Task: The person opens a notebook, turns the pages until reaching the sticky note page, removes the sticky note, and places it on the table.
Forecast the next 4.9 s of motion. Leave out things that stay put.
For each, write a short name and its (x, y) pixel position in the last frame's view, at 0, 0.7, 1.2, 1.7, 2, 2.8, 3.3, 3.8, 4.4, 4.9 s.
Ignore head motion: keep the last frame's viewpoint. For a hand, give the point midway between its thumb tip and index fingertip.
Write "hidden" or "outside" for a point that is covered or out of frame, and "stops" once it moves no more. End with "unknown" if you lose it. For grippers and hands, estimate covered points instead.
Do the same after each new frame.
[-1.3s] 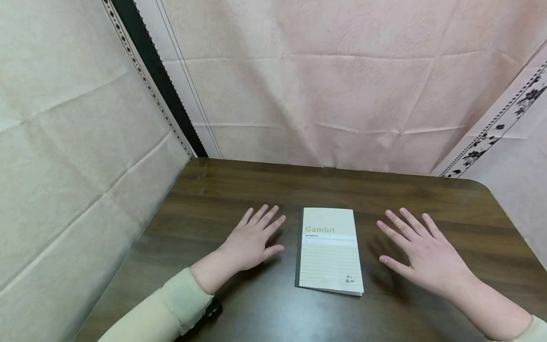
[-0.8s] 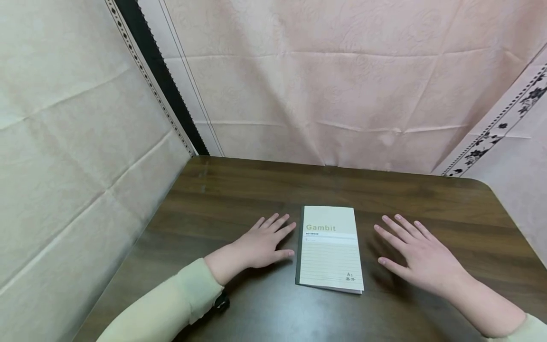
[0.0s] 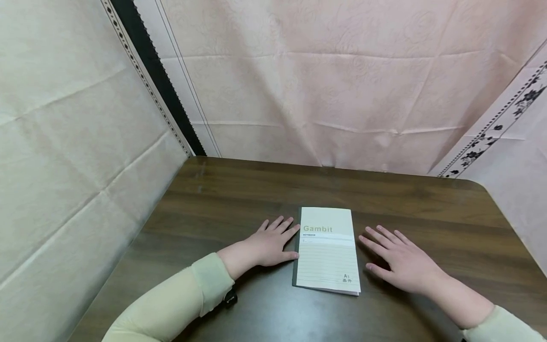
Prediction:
Gambit notebook: (327, 249) (327, 249) (326, 247) (325, 246) (325, 246) (326, 249) (327, 249) (326, 250) (323, 249) (310, 246)
right hand: (360, 251) (352, 251) (348, 247) (346, 246) (346, 245) (341, 241) (340, 239) (336, 245) (342, 254) (341, 255)

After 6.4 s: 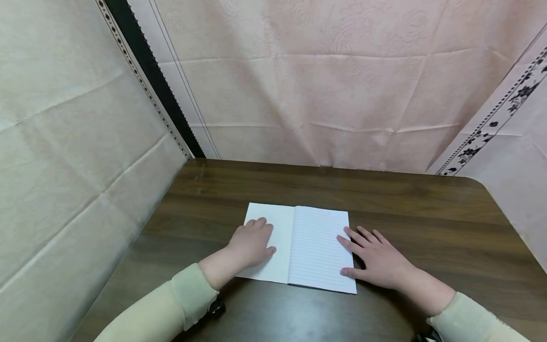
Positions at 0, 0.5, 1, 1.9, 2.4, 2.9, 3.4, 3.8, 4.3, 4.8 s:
left hand: (270, 238) (291, 240) unknown

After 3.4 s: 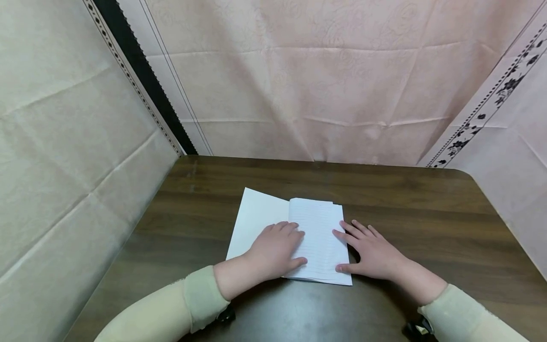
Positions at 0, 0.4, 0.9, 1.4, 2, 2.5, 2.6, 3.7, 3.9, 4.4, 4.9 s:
left hand: (302, 247) (313, 266) (313, 264) (312, 263) (293, 240) (259, 232) (252, 232) (233, 231) (234, 230) (238, 242) (226, 259)

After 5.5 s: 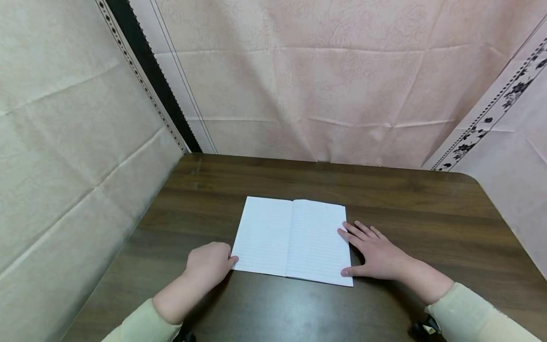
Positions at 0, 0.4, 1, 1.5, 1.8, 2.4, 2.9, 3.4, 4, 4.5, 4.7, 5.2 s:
left hand: (228, 264) (236, 260) (279, 247) unknown

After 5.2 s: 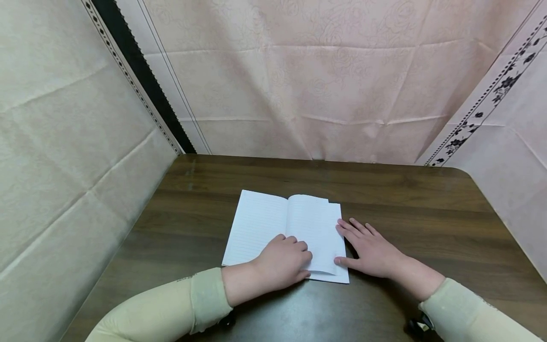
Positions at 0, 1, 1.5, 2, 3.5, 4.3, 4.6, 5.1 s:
left hand: (304, 269) (310, 243) (307, 240) (278, 238) (224, 256) (225, 257) (229, 251) (274, 247)

